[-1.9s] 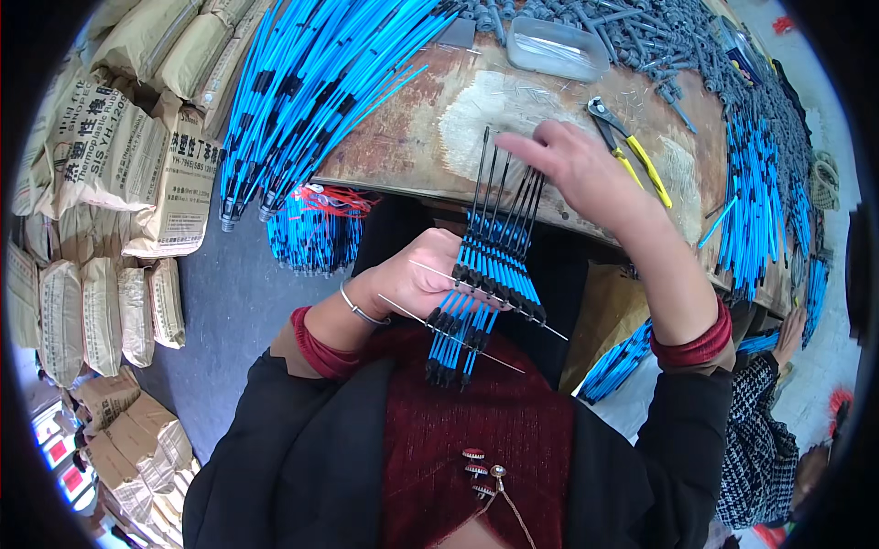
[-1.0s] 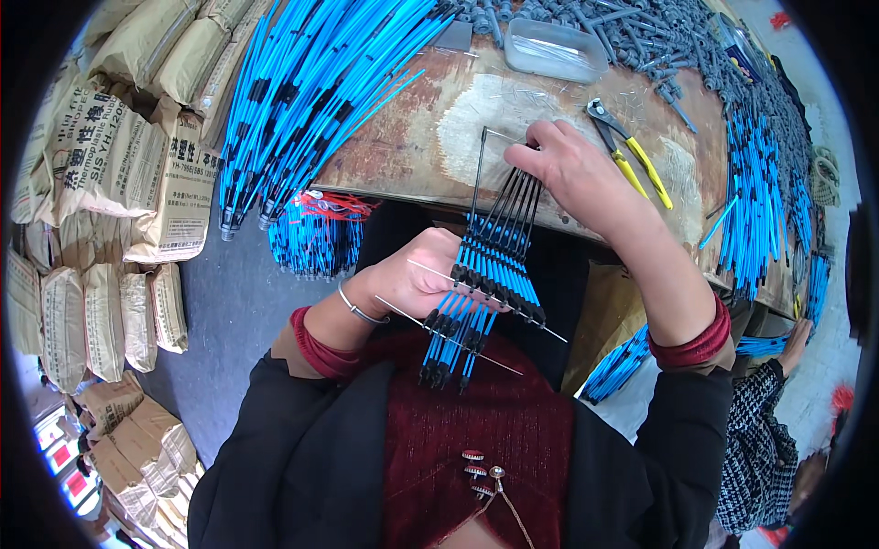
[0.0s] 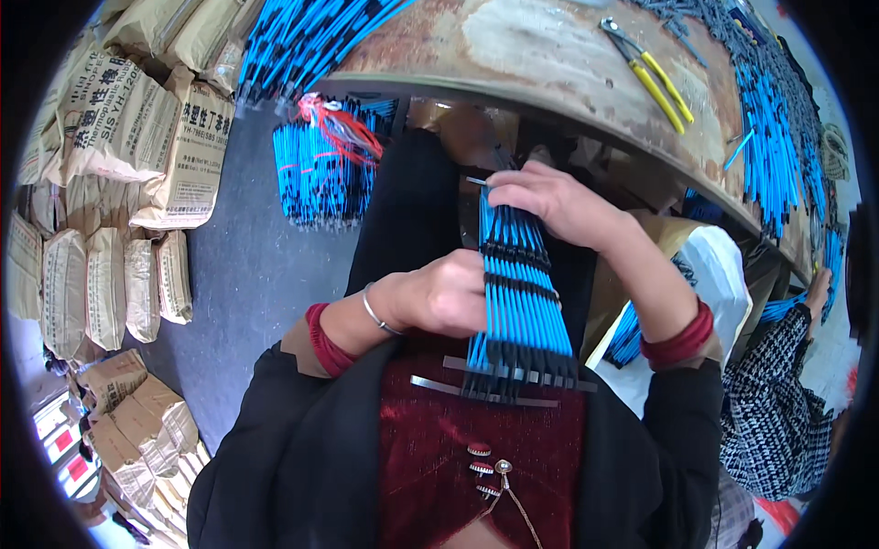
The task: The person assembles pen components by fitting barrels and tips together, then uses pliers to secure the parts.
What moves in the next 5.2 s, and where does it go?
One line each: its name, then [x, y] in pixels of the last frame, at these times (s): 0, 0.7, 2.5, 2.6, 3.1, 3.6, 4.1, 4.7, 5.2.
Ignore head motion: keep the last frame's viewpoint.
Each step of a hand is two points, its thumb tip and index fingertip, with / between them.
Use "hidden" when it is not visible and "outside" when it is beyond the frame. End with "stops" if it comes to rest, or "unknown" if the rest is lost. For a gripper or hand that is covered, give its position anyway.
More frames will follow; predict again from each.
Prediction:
bundle of blue and black ribs: [516, 288] [525, 202] [523, 182] [523, 182] [506, 190] [507, 185] [505, 186] [502, 188] [502, 180]
gray slotted plastic hub: hidden hidden outside outside [456, 68] [478, 82] [476, 95] [485, 106] [478, 103]
left hand: [507, 328]/[528, 320] [542, 212]/[551, 195] outside outside [455, 63]/[466, 33] [458, 63]/[474, 54] [469, 86]/[484, 69] [471, 105]/[481, 75] [488, 138]/[477, 80]
right hand: [527, 209]/[496, 197] [511, 200]/[538, 160] [504, 163]/[523, 150] [506, 163]/[525, 151] [492, 176]/[513, 165] [497, 173]/[513, 159] unknown

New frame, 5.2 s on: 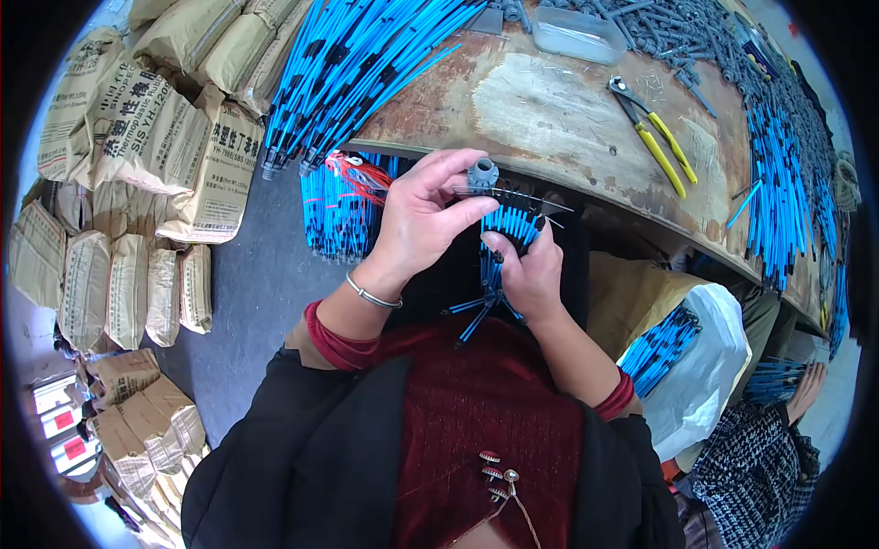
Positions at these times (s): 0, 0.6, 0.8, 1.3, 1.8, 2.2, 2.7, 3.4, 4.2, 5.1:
bundle of blue and black ribs: [503, 247] [499, 244] [494, 246] [497, 250] [494, 259] [490, 261] [502, 249] [485, 250] [480, 258] [460, 248]
gray slotted plastic hub: [482, 176] [476, 182] [475, 185] [474, 187] [468, 203] [468, 206] [494, 168] [457, 193] [443, 203] [411, 191]
left hand: [490, 209]/[482, 152] [475, 209]/[470, 166] [469, 210]/[465, 166] [471, 215]/[475, 168] [459, 227]/[471, 181] [457, 231]/[476, 188] [495, 196]/[480, 162] [463, 212]/[457, 171] [457, 227]/[460, 187] [447, 205]/[437, 180]
right hand: [485, 232]/[513, 216] [489, 230]/[505, 212] [485, 234]/[502, 216] [491, 224]/[506, 207] [491, 229]/[487, 218] [479, 236]/[466, 226] [501, 209]/[500, 201] [479, 225]/[497, 222] [465, 239]/[484, 235] [454, 241]/[465, 228]

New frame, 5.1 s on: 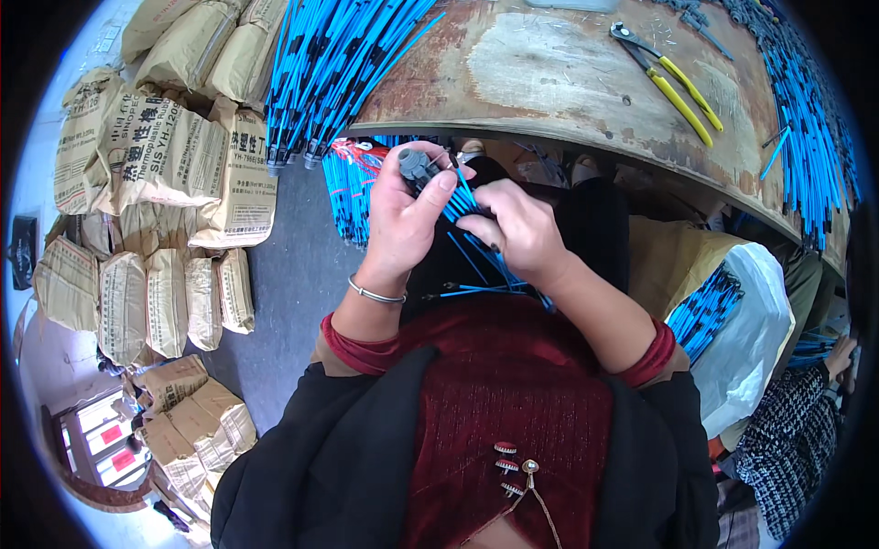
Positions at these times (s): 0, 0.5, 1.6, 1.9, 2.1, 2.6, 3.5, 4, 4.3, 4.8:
bundle of blue and black ribs: [474, 220] [469, 233] [483, 235] [478, 240] [478, 245] [480, 251] [488, 243] stops
gray slotted plastic hub: [415, 166] [410, 166] [434, 150] [431, 172] [434, 182] [441, 187] [444, 173] stops
left hand: [455, 176]/[442, 152] [457, 175]/[443, 155] [471, 167]/[459, 147] [473, 198]/[459, 166] [476, 215]/[466, 175] [481, 201]/[471, 177] [486, 189]/[471, 162] [478, 189]/[471, 162] [470, 183]/[474, 165] [479, 184]/[478, 166]
right hand: [468, 213]/[478, 198] [467, 215]/[470, 200] [495, 231]/[500, 205] [488, 234]/[490, 214] [490, 238]/[495, 226] [488, 235]/[495, 232] [510, 229]/[506, 217] [505, 228]/[507, 215] stops

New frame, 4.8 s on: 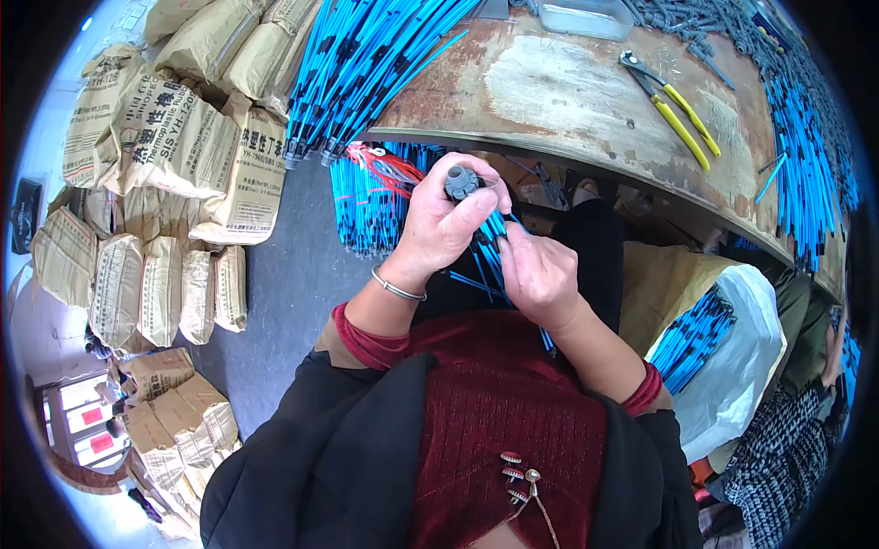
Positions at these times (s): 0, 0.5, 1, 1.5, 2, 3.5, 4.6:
bundle of blue and black ribs: [492, 251] [492, 254] [497, 256] [520, 250] [543, 241] [508, 256] [523, 278]
gray slotted plastic hub: [461, 183] [463, 191] [460, 194] [497, 186] [525, 171] [518, 185] [561, 221]
yellow-handled pliers: [668, 103] [668, 103] [668, 103] [668, 103] [668, 103] [717, 163] [647, 274]
left hand: [490, 191]/[490, 174] [501, 199]/[492, 186] [498, 200]/[489, 193] [531, 199]/[520, 199] [559, 185]/[548, 185] [558, 239]/[549, 192] [585, 276]/[591, 220]
right hand: [506, 240]/[509, 227] [505, 248]/[507, 233] [517, 236]/[519, 219] [566, 243]/[575, 217] [580, 525]/[534, 507] [696, 157]/[689, 110] [659, 326]/[638, 268]

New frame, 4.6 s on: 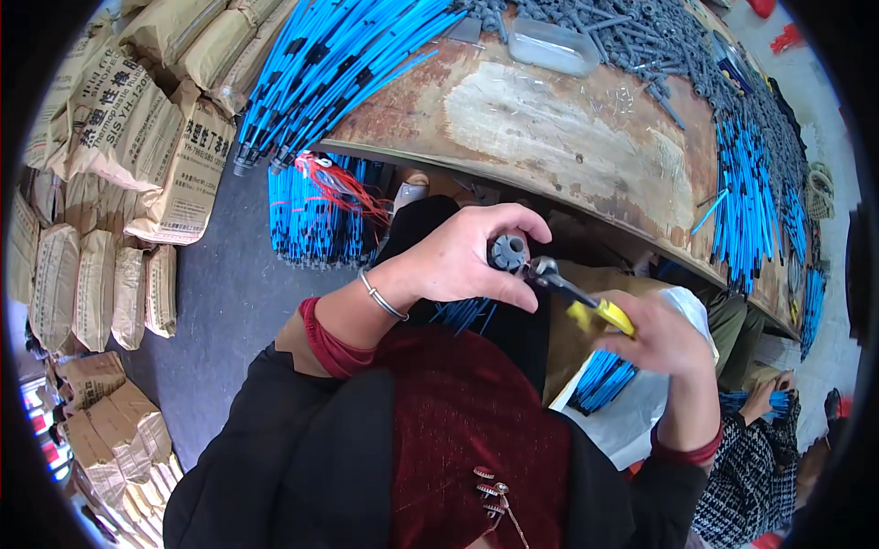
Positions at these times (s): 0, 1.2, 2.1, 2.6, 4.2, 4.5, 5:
bundle of blue and black ribs: [468, 305] [475, 297] [477, 310] [483, 301] [479, 265] [465, 269] [465, 283]
gray slotted plastic hub: [508, 253] [504, 249] [512, 267] [509, 248] [495, 211] [473, 214] [459, 220]
yellow-handled pliers: [584, 301] [550, 331] [554, 341] [558, 301] [552, 229] [529, 229] [578, 272]
left hand: [528, 305]/[536, 252] [519, 306]/[536, 273] [527, 325]/[543, 288] [534, 291]/[537, 262] [473, 206]/[527, 189] [427, 191]/[494, 181] [490, 271]/[507, 232]
right hand: [595, 348]/[576, 295] [577, 393]/[526, 364] [589, 393]/[534, 362] [565, 329]/[566, 286] [512, 268]/[519, 242] [485, 260]/[493, 237] [547, 316]/[547, 273]

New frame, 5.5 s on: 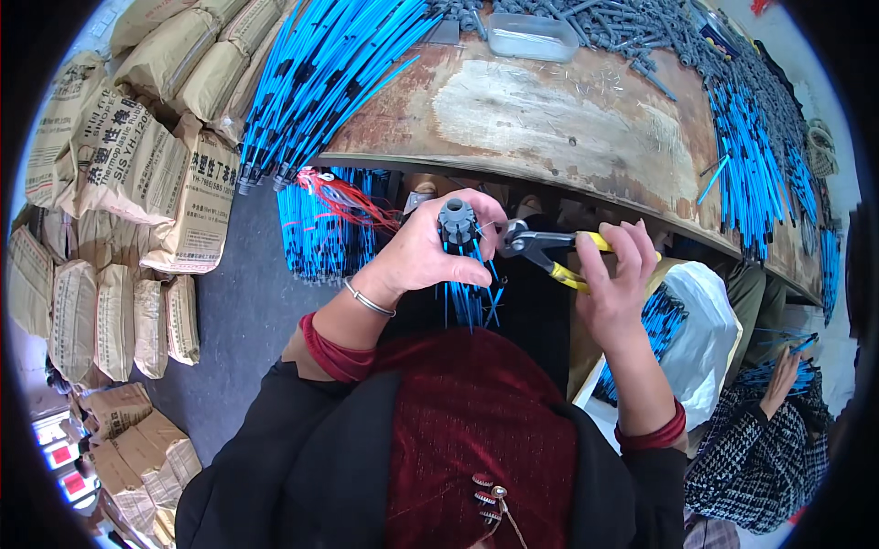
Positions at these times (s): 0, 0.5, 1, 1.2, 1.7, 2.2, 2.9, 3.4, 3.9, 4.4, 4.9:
bundle of blue and black ribs: [468, 285] [472, 288] [497, 305] [486, 291] [520, 285] [487, 286] [493, 302] [490, 288] [487, 243] [486, 253] [402, 251]
gray slotted plastic hub: [457, 217] [472, 216] [497, 253] [477, 236] [516, 231] [491, 232] [504, 246] [488, 228] [484, 179] [496, 186] [308, 137]
yellow-handled pliers: [563, 255] [556, 262] [566, 323] [566, 285] [589, 280] [557, 288] [575, 304] [568, 289] [636, 147] [631, 156] [631, 156]
left hand: [495, 279]/[499, 228] [512, 269]/[505, 232] [520, 302]/[527, 267] [502, 284]/[506, 251] [543, 275]/[542, 248] [522, 287]/[525, 254] [528, 292]/[528, 265] [518, 279]/[525, 248] [473, 261]/[496, 165] [491, 273]/[497, 188] [394, 224]/[396, 142]
right hand: [592, 262]/[579, 234] [571, 277]/[565, 248] [581, 360]/[561, 303] [578, 326]/[583, 282] [586, 350]/[582, 289] [574, 355]/[549, 294] [581, 328]/[572, 302] [579, 327]/[573, 303] [638, 178]/[657, 148] [464, 310]/[513, 236] [527, 271]/[554, 215]

